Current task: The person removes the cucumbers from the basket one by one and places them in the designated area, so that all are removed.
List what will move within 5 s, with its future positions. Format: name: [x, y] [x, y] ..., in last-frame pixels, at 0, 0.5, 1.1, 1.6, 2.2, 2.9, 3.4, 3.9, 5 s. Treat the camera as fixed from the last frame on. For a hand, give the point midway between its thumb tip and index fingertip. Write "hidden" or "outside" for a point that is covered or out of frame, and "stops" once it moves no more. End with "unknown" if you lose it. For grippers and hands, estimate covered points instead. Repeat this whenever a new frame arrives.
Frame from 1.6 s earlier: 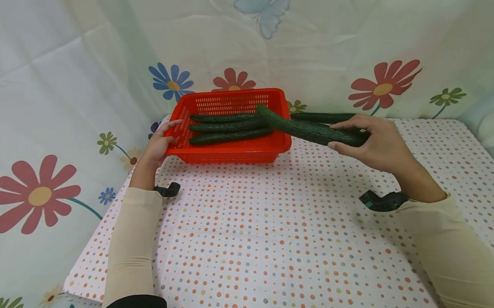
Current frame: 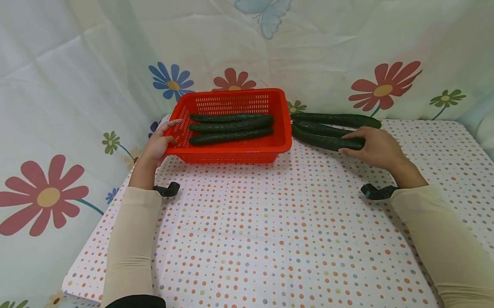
curved dark green cucumber: [330, 143] [331, 143] [331, 143] [332, 144] [332, 144] [332, 143] [353, 147] stops
right hand: [354, 146] [356, 145] [357, 144] [358, 144] [359, 144] [357, 143] [348, 141] [333, 147] [311, 155]

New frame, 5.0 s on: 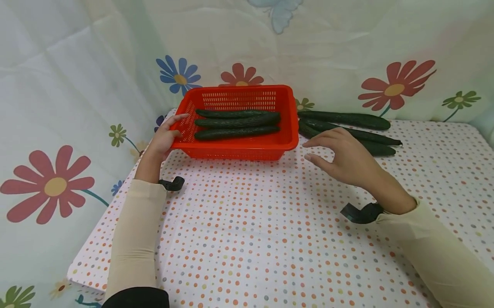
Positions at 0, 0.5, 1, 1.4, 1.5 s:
right hand: [317, 153] [295, 137] [282, 130] [277, 124] [276, 125]

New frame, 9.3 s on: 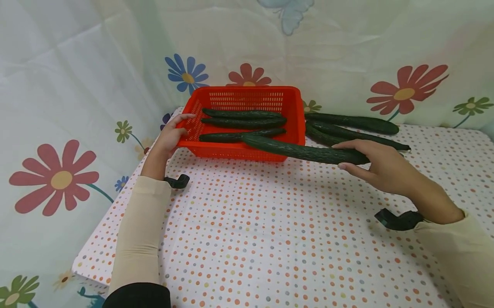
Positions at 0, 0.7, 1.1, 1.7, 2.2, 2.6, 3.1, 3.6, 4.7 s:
long bumpy green cucumber: [305, 153] [336, 142] [358, 135] [369, 140] [356, 150] [353, 152] [352, 155] stops
right hand: [349, 160] [376, 152] [399, 145] [409, 148] [387, 156] [385, 157] [384, 161] [384, 163] [389, 162]

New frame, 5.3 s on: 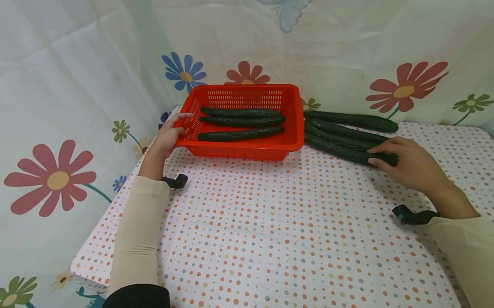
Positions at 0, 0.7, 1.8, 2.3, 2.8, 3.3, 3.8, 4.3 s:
smooth dark green cucumber: [242, 135] [242, 135] [242, 135] [240, 136] [248, 140] [250, 141] stops
right hand: [382, 159] [338, 158] [277, 136] [275, 136] stops

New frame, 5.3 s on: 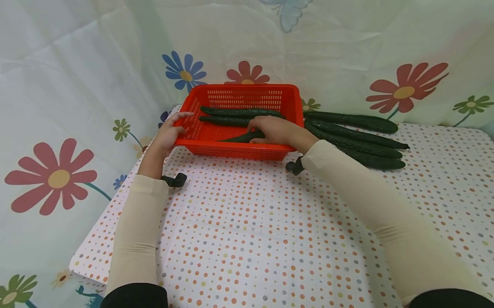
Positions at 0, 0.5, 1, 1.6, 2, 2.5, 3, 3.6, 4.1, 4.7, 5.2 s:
smooth dark green cucumber: [245, 139] [238, 132] [233, 124] [233, 118] [240, 120] [271, 127] [315, 138] [348, 135] [361, 130] [355, 142] [346, 151]
right hand: [260, 138] [261, 131] [263, 123] [264, 118] [273, 121] [307, 133] [352, 147] [385, 146] [401, 142] [390, 149] [376, 158]

